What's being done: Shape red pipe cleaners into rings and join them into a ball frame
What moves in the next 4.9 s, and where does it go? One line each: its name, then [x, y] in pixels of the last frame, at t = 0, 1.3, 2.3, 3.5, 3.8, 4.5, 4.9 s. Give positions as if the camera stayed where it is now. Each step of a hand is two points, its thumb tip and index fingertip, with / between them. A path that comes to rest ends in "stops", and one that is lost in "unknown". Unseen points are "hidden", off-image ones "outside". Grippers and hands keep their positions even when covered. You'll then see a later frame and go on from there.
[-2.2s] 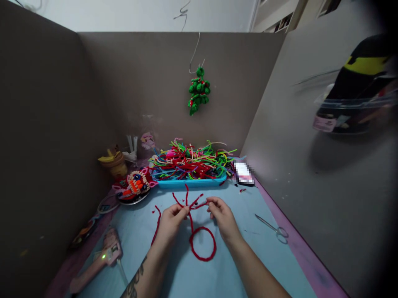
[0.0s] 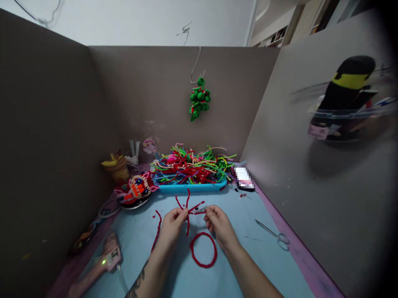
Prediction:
red pipe cleaner star: [188, 212] [205, 210] [194, 214] [183, 210] [190, 216] [196, 218] [196, 220]
left hand: [188, 209]/[185, 220] [197, 217]/[194, 224] [194, 213]/[191, 221] [183, 207]/[182, 215] [190, 213]/[187, 222] [196, 220]/[194, 219] [182, 205]/[181, 212]
right hand: [207, 208]/[207, 214] [205, 209]/[207, 213] [196, 217]/[197, 221] [202, 214]/[201, 212] [206, 210]/[204, 213] [195, 220]/[196, 219] [196, 221]/[196, 222]

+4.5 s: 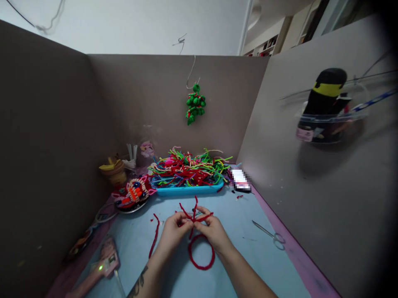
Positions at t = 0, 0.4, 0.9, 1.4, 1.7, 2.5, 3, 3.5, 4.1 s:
red pipe cleaner star: [193, 220] [193, 222] [202, 213] [200, 214] [202, 212] [195, 214] [195, 223] [206, 211] [197, 216]
left hand: [193, 222]/[191, 222] [180, 208]/[179, 215] [188, 214]/[187, 222] [186, 212]/[184, 222] [181, 210]/[183, 214] [184, 210]/[183, 216] [188, 213]/[186, 222] [193, 216]/[194, 214] [197, 220]/[197, 222]
right hand: [192, 222]/[193, 221] [193, 224]/[194, 224] [201, 214]/[202, 215] [200, 216]/[201, 217] [202, 213]/[203, 215] [199, 218]/[199, 214] [196, 223]/[196, 223] [206, 210]/[206, 215] [196, 218]/[198, 222]

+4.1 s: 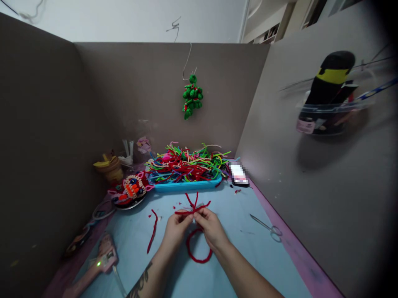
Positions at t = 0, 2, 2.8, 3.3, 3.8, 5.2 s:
red pipe cleaner star: [194, 211] [207, 213] [207, 212] [209, 210] [220, 201] [205, 208]
red pipe cleaner ring: [200, 246] [200, 246] [200, 246] [200, 246] [199, 245] [191, 213]
right hand: [193, 213]/[196, 217] [206, 214]/[209, 218] [206, 213]/[209, 218] [208, 210]/[211, 216] [219, 200]/[221, 204] [204, 208]/[205, 211]

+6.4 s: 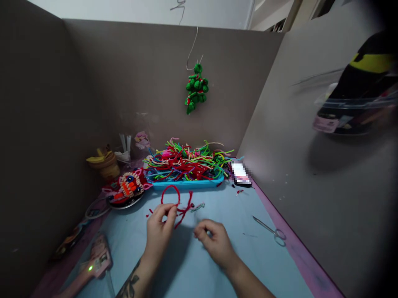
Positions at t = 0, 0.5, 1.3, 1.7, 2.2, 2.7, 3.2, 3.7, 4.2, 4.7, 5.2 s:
red pipe cleaner star: [185, 211] [196, 221] [196, 223] [196, 222] [196, 221] [195, 218] [194, 218] [194, 218] [193, 216] [194, 218] [191, 210]
red pipe cleaner ring: [170, 197] [190, 210] [190, 214] [190, 214] [192, 215] [188, 215] [190, 218] [190, 216] [192, 216] [191, 216] [185, 204]
left hand: [176, 208]/[177, 210] [194, 221]/[196, 225] [192, 221]/[196, 226] [193, 222]/[197, 225] [194, 224]/[193, 226] [191, 224]/[193, 229] [194, 229]/[197, 233] [194, 228]/[194, 231] [194, 228]/[196, 230] [194, 228]/[196, 232] [179, 209]/[180, 203]
right hand: [194, 227]/[195, 234] [200, 225]/[196, 223] [198, 226]/[192, 226] [198, 226]/[190, 224] [198, 226]/[190, 224] [199, 224]/[192, 224] [204, 227]/[198, 230] [202, 225]/[197, 227] [203, 224]/[198, 226] [204, 227]/[199, 229] [213, 214]/[215, 199]

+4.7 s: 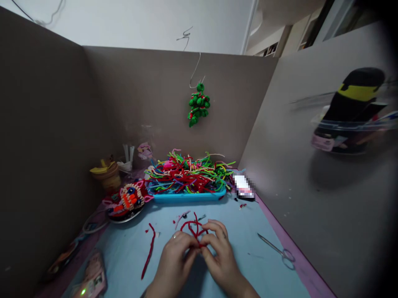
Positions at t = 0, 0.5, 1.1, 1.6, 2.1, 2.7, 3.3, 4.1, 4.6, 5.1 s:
red pipe cleaner star: [197, 235] [193, 226] [203, 231] [206, 234] [203, 235] [201, 234] [199, 240] [200, 251] [201, 255] [201, 258]
red pipe cleaner ring: [193, 233] [187, 220] [196, 227] [200, 229] [196, 230] [196, 227] [190, 230] [194, 238] [200, 242] [198, 247]
left hand: [197, 247]/[199, 252] [181, 225]/[182, 219] [189, 231]/[187, 228] [194, 234]/[192, 234] [191, 230]/[188, 235] [188, 227]/[190, 225] [188, 229]/[190, 233] [186, 226]/[192, 232] [194, 239]/[196, 238] [195, 239]/[194, 238]
right hand: [207, 246]/[201, 248] [216, 231]/[218, 214] [214, 223]/[213, 222] [205, 229]/[208, 240] [202, 232]/[205, 243] [202, 235]/[205, 240] [207, 235]/[210, 224] [199, 241]/[197, 242] [202, 243]/[199, 252] [203, 244]/[199, 253]

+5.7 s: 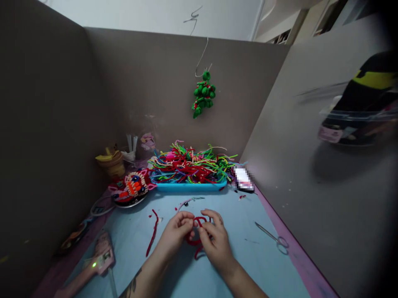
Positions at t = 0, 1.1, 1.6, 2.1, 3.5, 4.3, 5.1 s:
red pipe cleaner star: [200, 239] [196, 248] [192, 233] [194, 231] [199, 247] [197, 224] [198, 235]
red pipe cleaner ring: [197, 230] [192, 234] [191, 227] [193, 226] [196, 235] [193, 213] [197, 229]
left hand: [197, 221]/[193, 219] [195, 222]/[186, 223] [190, 219]/[185, 222] [193, 219]/[189, 224] [196, 226]/[195, 227] [183, 207]/[183, 214] [196, 223]/[195, 233]
right hand: [203, 228]/[198, 235] [198, 228]/[192, 229] [193, 224]/[189, 224] [196, 224]/[192, 225] [202, 224]/[197, 229] [226, 200]/[212, 199] [204, 222]/[200, 222]

